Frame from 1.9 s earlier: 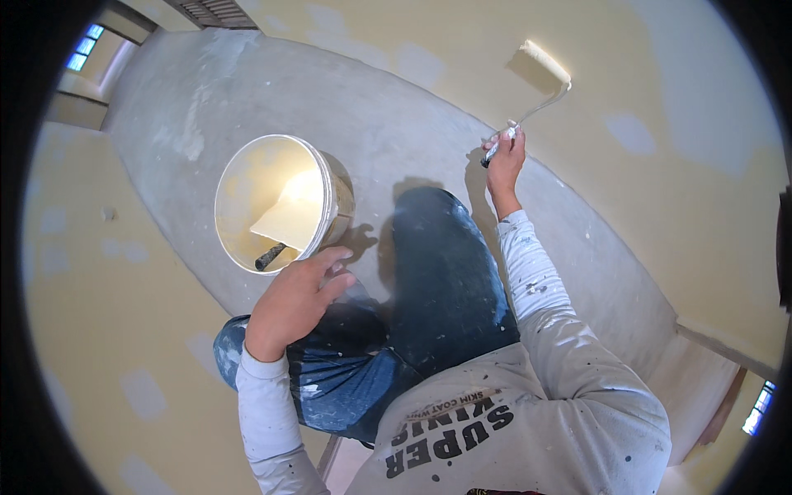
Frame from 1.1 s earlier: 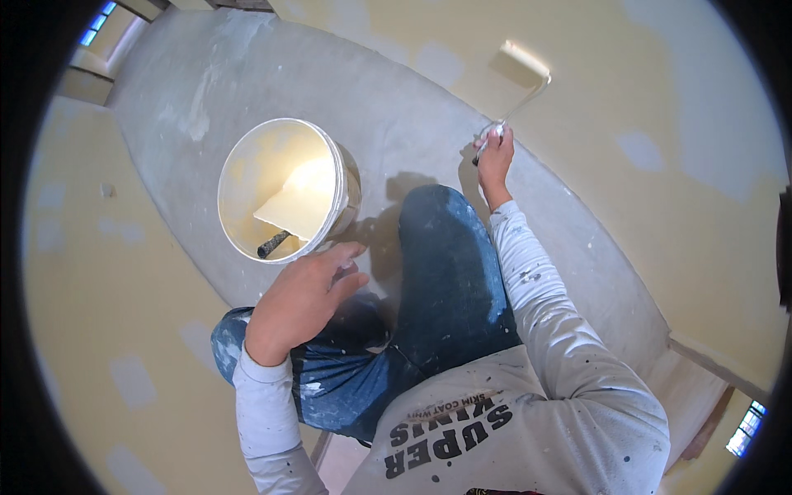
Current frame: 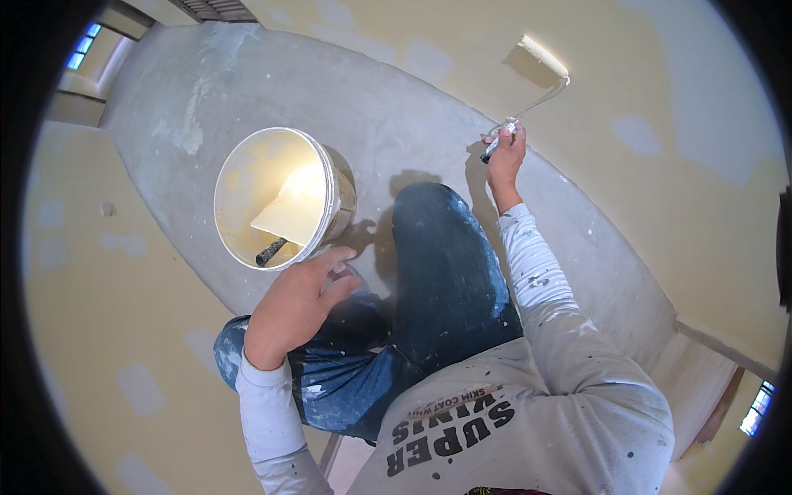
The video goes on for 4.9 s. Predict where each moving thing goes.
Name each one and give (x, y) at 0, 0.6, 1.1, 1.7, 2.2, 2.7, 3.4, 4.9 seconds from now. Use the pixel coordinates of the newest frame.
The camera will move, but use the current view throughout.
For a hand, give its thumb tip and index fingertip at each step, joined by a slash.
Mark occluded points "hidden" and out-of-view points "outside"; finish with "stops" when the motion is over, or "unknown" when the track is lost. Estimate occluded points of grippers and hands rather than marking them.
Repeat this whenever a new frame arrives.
small paint roller: (549, 95) (565, 109) (519, 96) (495, 96) (297, 182) (321, 200) (331, 186) (323, 213)
left hand: (354, 284)/(350, 257) (357, 279)/(354, 255) (352, 285)/(348, 260) (363, 297)/(359, 263) (434, 324)/(426, 302) (411, 345)/(410, 326) (411, 353)/(410, 332) (406, 343)/(406, 318)
right hand: (502, 129)/(501, 121) (519, 140)/(520, 131) (482, 133)/(484, 124) (478, 142)/(474, 133) (347, 171)/(344, 158) (313, 160)/(316, 155) (313, 159)/(314, 158) (314, 168)/(312, 155)

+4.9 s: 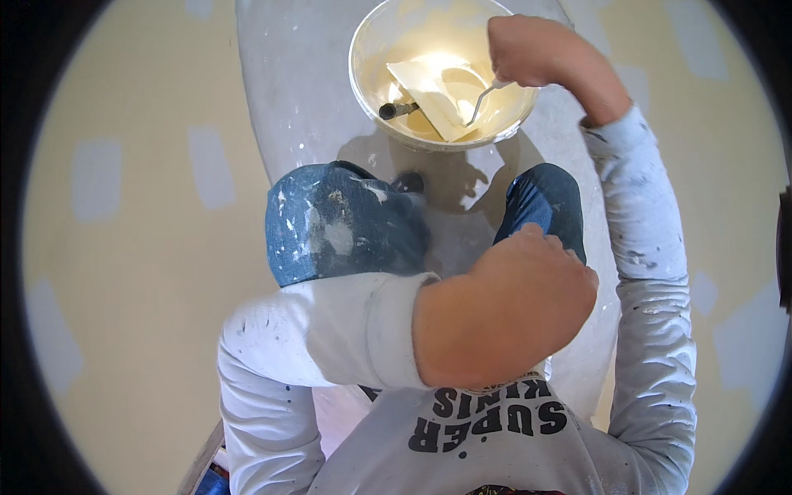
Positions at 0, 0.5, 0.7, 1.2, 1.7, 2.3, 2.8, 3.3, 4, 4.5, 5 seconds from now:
small paint roller: (475, 111) (471, 96) (490, 67) (677, 205) (656, 306) (725, 328) (741, 332) hidden (717, 333) (695, 323) (742, 393)
left hand: (538, 312)/(551, 289) (552, 307)/(556, 276) (557, 318)/(568, 280) (533, 268)/(546, 230) (513, 224)/(512, 188) (522, 223)/(518, 183) (526, 220)/(522, 182) (523, 220)/(520, 181) (532, 216)/(528, 185) stops
right hand: (509, 70)/(511, 57) (499, 61)/(500, 57) (530, 82)/(525, 72) (621, 252)/(635, 236) (622, 312)/(628, 304) (694, 323)/(701, 314) (712, 324)/(719, 316) (738, 358)/(744, 349) (687, 326)/(694, 320) (665, 317)/(672, 311) (721, 377)/(728, 370)

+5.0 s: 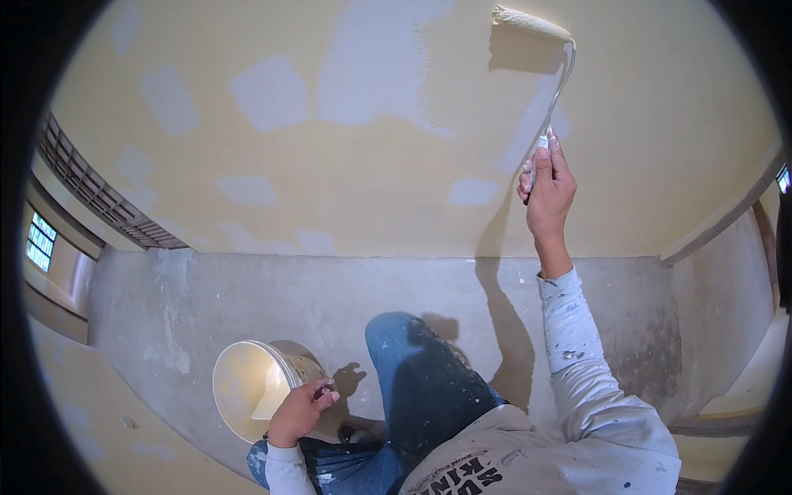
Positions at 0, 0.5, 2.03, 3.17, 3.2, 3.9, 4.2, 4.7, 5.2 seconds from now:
small paint roller: (561, 87) (550, 120) (546, 180) (567, 185) (566, 189) (553, 189) (554, 189) (587, 114) (548, 198)
right hand: (540, 151)/(541, 131) (530, 181)/(533, 162) (529, 229)/(531, 214) (551, 223)/(552, 209) (550, 228)/(551, 215) (533, 241)/(535, 226) (539, 233)/(541, 218) (565, 172)/(567, 156) (534, 241)/(535, 227)

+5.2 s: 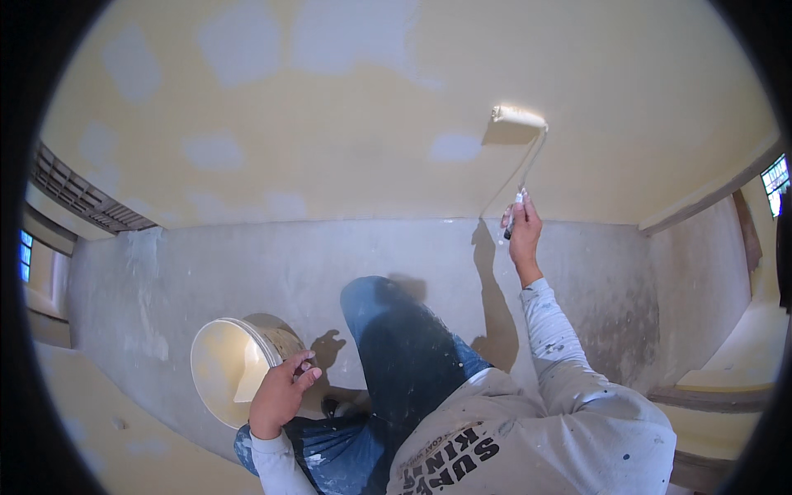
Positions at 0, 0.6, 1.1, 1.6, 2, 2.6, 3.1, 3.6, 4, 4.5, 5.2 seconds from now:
small paint roller: (533, 157) (567, 119) (552, 119) (555, 88) (508, 167) (477, 168) (474, 177) (477, 183) (491, 177) (495, 182) (485, 168)
right hand: (518, 201)/(520, 187) (544, 169)/(543, 153) (532, 169)/(534, 153) (531, 145)/(533, 128) (496, 210)/(498, 195) (464, 218)/(465, 204) (460, 222)/(463, 207) (465, 227)/(468, 215) (478, 222)/(479, 209) (483, 224)/(483, 211) (474, 216)/(473, 203)

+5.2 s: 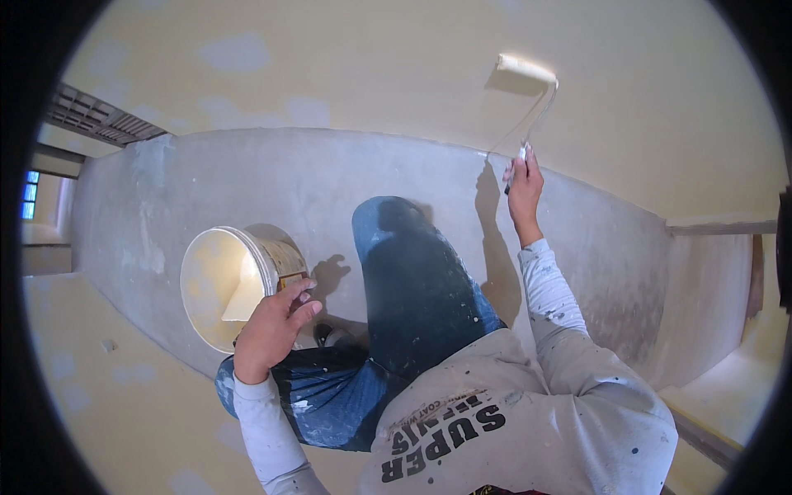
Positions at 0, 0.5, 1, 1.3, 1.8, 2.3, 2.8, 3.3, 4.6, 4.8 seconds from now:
small paint roller: (542, 113) (539, 98) (513, 129) (549, 87) (513, 132) (559, 126) (567, 106) (562, 81) (663, 10) (618, 46)
right hand: (519, 159)/(520, 145) (511, 147)/(514, 132) (494, 167)/(498, 154) (512, 135)/(517, 119) (495, 173)/(498, 160) (532, 166)/(537, 153) (539, 150)/(543, 135) (531, 130)/(535, 114) (622, 55)/(621, 40) (586, 93)/(590, 76)

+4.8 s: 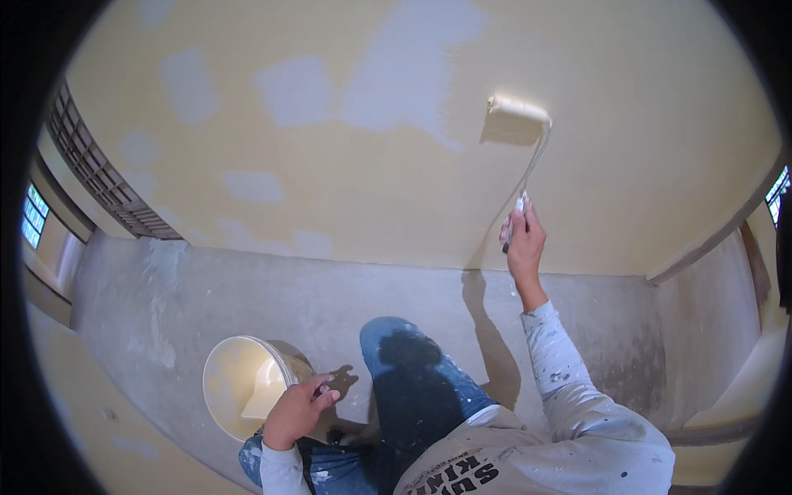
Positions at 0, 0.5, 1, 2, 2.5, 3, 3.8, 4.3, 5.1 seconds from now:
small paint roller: (538, 155) (523, 139) (494, 137) (470, 178) (486, 103) (492, 76) (515, 77) (525, 100) (508, 100)
right hand: (519, 204)/(523, 187) (500, 194)/(502, 178) (476, 193)/(478, 176) (456, 226)/(461, 209) (462, 161)/(466, 142) (468, 133)/(471, 116) (483, 137)/(485, 121) (493, 152)/(496, 137) (477, 148)/(481, 131)

